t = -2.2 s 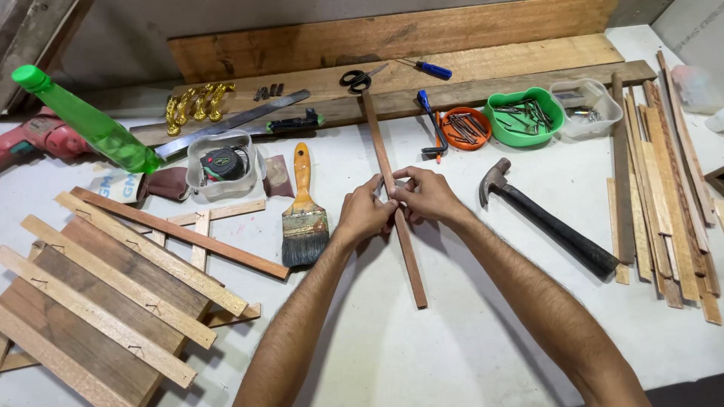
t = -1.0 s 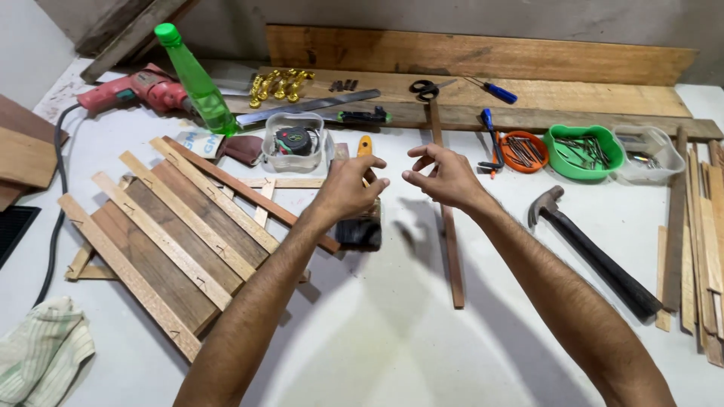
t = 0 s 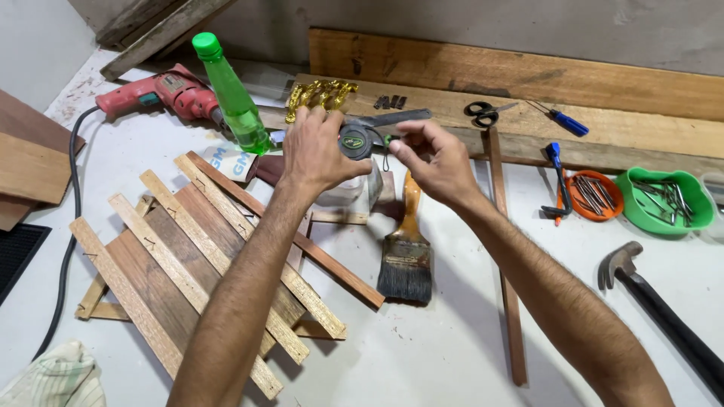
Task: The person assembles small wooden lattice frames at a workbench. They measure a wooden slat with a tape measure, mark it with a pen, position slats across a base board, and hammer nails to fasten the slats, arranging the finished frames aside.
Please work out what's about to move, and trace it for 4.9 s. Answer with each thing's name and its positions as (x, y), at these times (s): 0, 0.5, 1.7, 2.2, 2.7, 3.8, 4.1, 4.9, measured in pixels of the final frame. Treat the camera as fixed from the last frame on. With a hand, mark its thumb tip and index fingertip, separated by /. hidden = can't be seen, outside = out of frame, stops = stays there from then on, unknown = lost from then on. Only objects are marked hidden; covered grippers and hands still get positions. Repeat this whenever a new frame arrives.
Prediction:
black and green tape measure: (354, 140) (579, 204) (609, 248) (581, 250) (568, 255) (562, 258) (564, 262) (510, 237)
left hand: (366, 166)/(338, 126) (601, 255)/(594, 197) (605, 249)/(589, 233) (563, 250)/(547, 254) (506, 246)/(492, 249) (504, 245)/(491, 249) (503, 248)/(489, 253) (506, 240)/(497, 225)
right hand: (393, 148)/(399, 129) (571, 228)/(561, 194) (639, 261)/(614, 206) (584, 275)/(577, 252) (562, 272)/(558, 254) (558, 265)/(548, 253) (554, 273)/(549, 256) (493, 251)/(504, 216)

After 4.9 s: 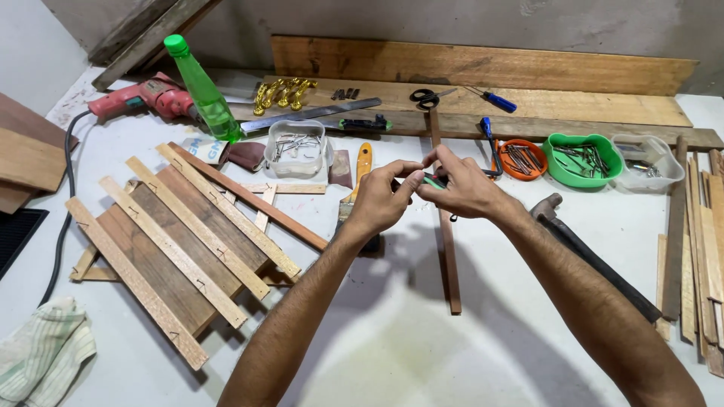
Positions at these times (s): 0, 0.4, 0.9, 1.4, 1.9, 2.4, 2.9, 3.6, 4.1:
black and green tape measure: (436, 180) (429, 179) (579, 193) (618, 206) (613, 212) stops
left hand: (423, 175)/(421, 168) (428, 169)/(421, 167) (579, 188)/(557, 170) (597, 210)/(607, 195) (543, 174)/(551, 164) (426, 182)/(430, 180) (436, 197)/(435, 189) (450, 199)/(442, 186) (446, 195)/(440, 187)
right hand: (420, 189)/(430, 164) (422, 205)/(431, 160) (567, 204)/(602, 176) (607, 211)/(645, 195) (567, 170)/(583, 162) (438, 209)/(456, 198) (451, 213)/(455, 208) (454, 212)/(459, 218) (447, 207)/(455, 212)

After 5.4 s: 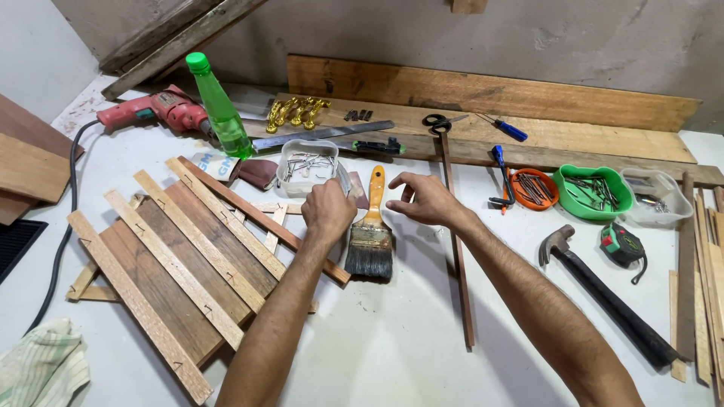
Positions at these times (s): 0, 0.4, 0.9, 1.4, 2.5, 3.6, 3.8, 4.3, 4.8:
folded sandpaper piece with white printed back: (350, 184) (390, 136) (486, 160) (473, 178) (447, 220) (447, 236) (443, 213) (442, 191) (446, 222)
left hand: (353, 201)/(340, 198) (416, 156)/(403, 159) (479, 145)/(462, 165) (467, 173)/(451, 164) (437, 234)/(445, 216) (437, 249)/(446, 234) (432, 223)/(443, 208) (424, 197)/(441, 183) (435, 238)/(446, 216)
right hand: (388, 204)/(393, 188) (416, 200)/(427, 151) (508, 192)/(491, 179) (486, 217)/(500, 161) (478, 241)/(454, 219) (473, 257)/(456, 238) (478, 229)/(452, 213) (463, 212)/(447, 188) (465, 245)/(453, 223)

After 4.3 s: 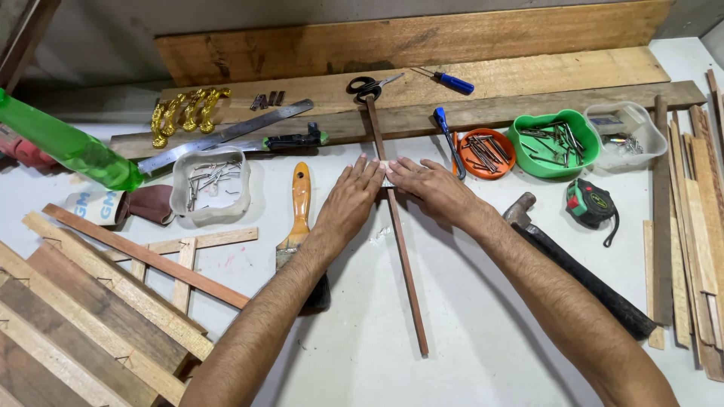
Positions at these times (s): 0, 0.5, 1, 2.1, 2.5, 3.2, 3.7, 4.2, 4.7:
folded sandpaper piece with white printed back: (386, 172) (396, 214) (394, 207) (394, 188) (392, 191) (401, 238) (389, 197) (385, 155) (410, 266)
left hand: (364, 186)/(381, 165) (384, 237)/(392, 207) (377, 223)/(389, 200) (380, 204)/(384, 184) (378, 209)/(386, 186) (385, 258)/(393, 230) (374, 216)/(384, 192) (368, 169)/(377, 147) (388, 294)/(404, 261)
right hand: (411, 198)/(387, 172) (417, 242)/(399, 218) (430, 224)/(398, 207) (420, 210)/(395, 187) (428, 208)/(397, 189) (442, 251)/(405, 238) (423, 214)/(392, 199) (421, 170)/(388, 156) (450, 288)/(414, 271)

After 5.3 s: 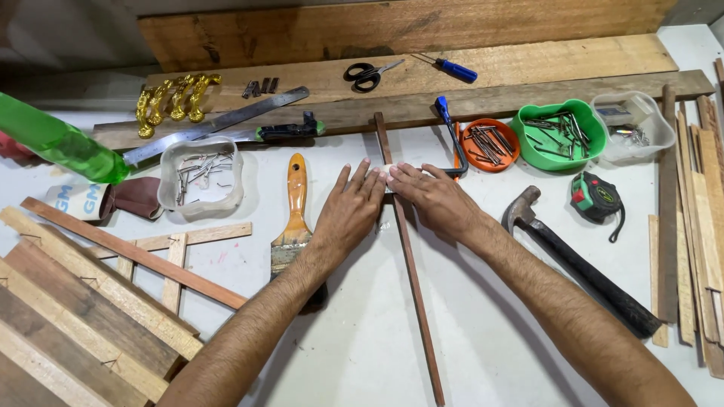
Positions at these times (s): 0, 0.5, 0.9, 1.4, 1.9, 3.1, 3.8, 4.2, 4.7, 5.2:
long reddish-brown wooden slat: (408, 258) (408, 258) (408, 258) (408, 258) (408, 258) (408, 258) (408, 258) (414, 249) (420, 235) (410, 235)
folded sandpaper piece with white printed back: (386, 176) (399, 208) (409, 247) (387, 179) (396, 145) (247, 188) (263, 200) stops
left hand: (372, 197)/(380, 174) (381, 226)/(394, 202) (375, 277)/(403, 243) (372, 198)/(382, 173) (363, 152)/(380, 139) (245, 217)/(226, 230) (390, 207)/(352, 210) (420, 218)/(400, 231) (403, 201)/(409, 218) (408, 204)/(396, 208)
right hand: (417, 195)/(391, 179) (445, 224)/(405, 207) (445, 273)/(414, 249) (422, 194)/(391, 175) (416, 155)/(406, 143) (259, 174)/(263, 157) (418, 170)/(419, 154) (441, 217)/(436, 204) (417, 232)/(419, 216) (405, 233)/(406, 218)

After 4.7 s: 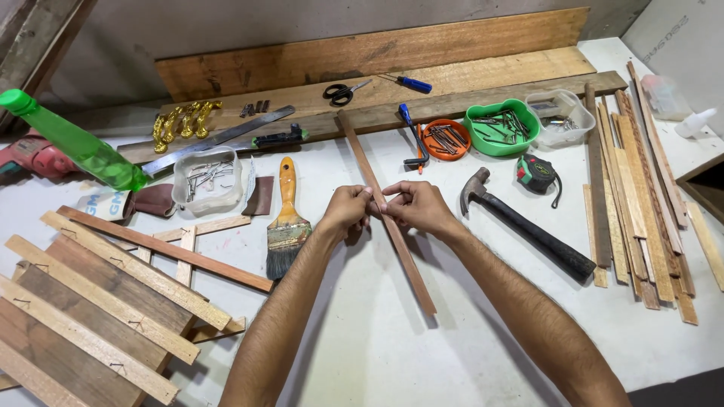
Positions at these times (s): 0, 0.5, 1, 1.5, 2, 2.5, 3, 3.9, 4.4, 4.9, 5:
long reddish-brown wooden slat: (387, 213) (379, 215) (378, 212) (369, 213) stops
black and green tape measure: (536, 173) (536, 173) (536, 173) (536, 173) (524, 171) (531, 155) (420, 179) (424, 178) (418, 177) stops
left hand: (370, 186)/(377, 201) (374, 188)/(366, 193) (372, 186)/(361, 192) (446, 168)/(433, 171) (514, 175)/(501, 168) (498, 150)/(494, 146) (405, 189)/(393, 192) (362, 193)/(357, 199) (357, 188)/(353, 197) stops
right hand: (381, 206)/(383, 196) (374, 212)/(374, 200) (372, 212)/(375, 206) (461, 187)/(469, 168) (520, 177)/(539, 154) (518, 163)/(531, 142) (402, 189)/(406, 166) (410, 185)/(409, 180) (405, 184)/(404, 177) stops

